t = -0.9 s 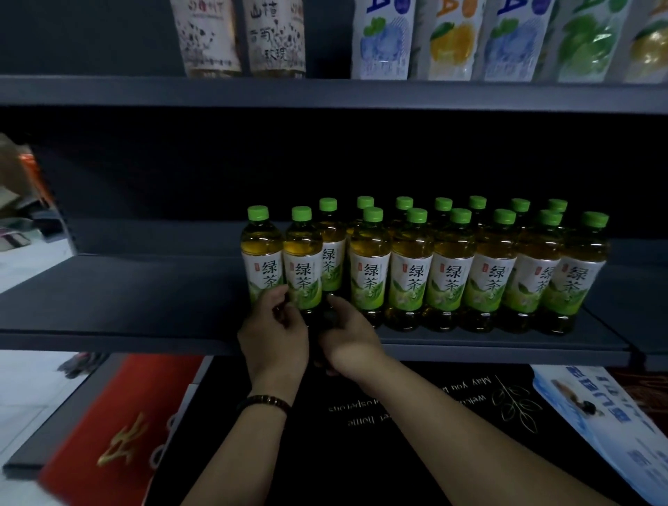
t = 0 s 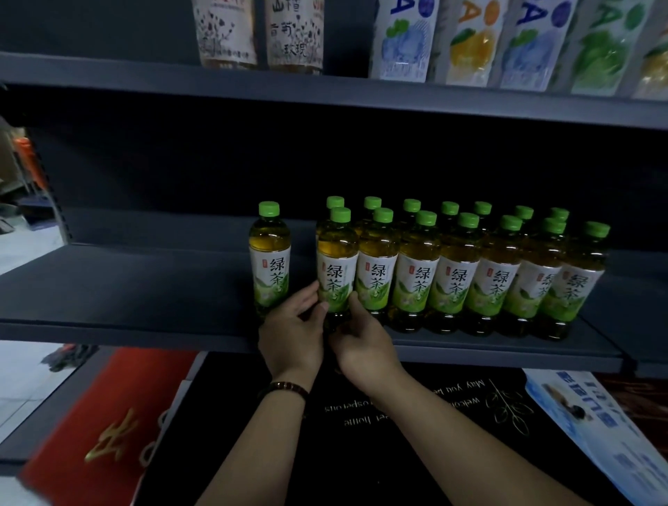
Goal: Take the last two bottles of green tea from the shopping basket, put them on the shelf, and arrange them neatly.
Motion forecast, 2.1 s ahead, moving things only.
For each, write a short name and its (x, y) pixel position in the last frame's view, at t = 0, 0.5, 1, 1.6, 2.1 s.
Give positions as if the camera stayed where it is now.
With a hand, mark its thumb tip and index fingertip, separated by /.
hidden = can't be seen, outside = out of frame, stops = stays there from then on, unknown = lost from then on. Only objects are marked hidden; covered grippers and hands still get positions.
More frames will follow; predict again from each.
green tea bottle: (269, 259) (269, 259) (278, 262) (295, 264) (294, 268)
left hand: (325, 303)/(318, 280) (267, 293)/(248, 276) (280, 294)/(277, 272) (293, 297)/(297, 277) (280, 294)/(264, 278)
right hand: (326, 329)/(327, 288) (311, 342)/(308, 319) (275, 338)/(282, 288) (295, 350)/(296, 294) (335, 369)/(334, 339)

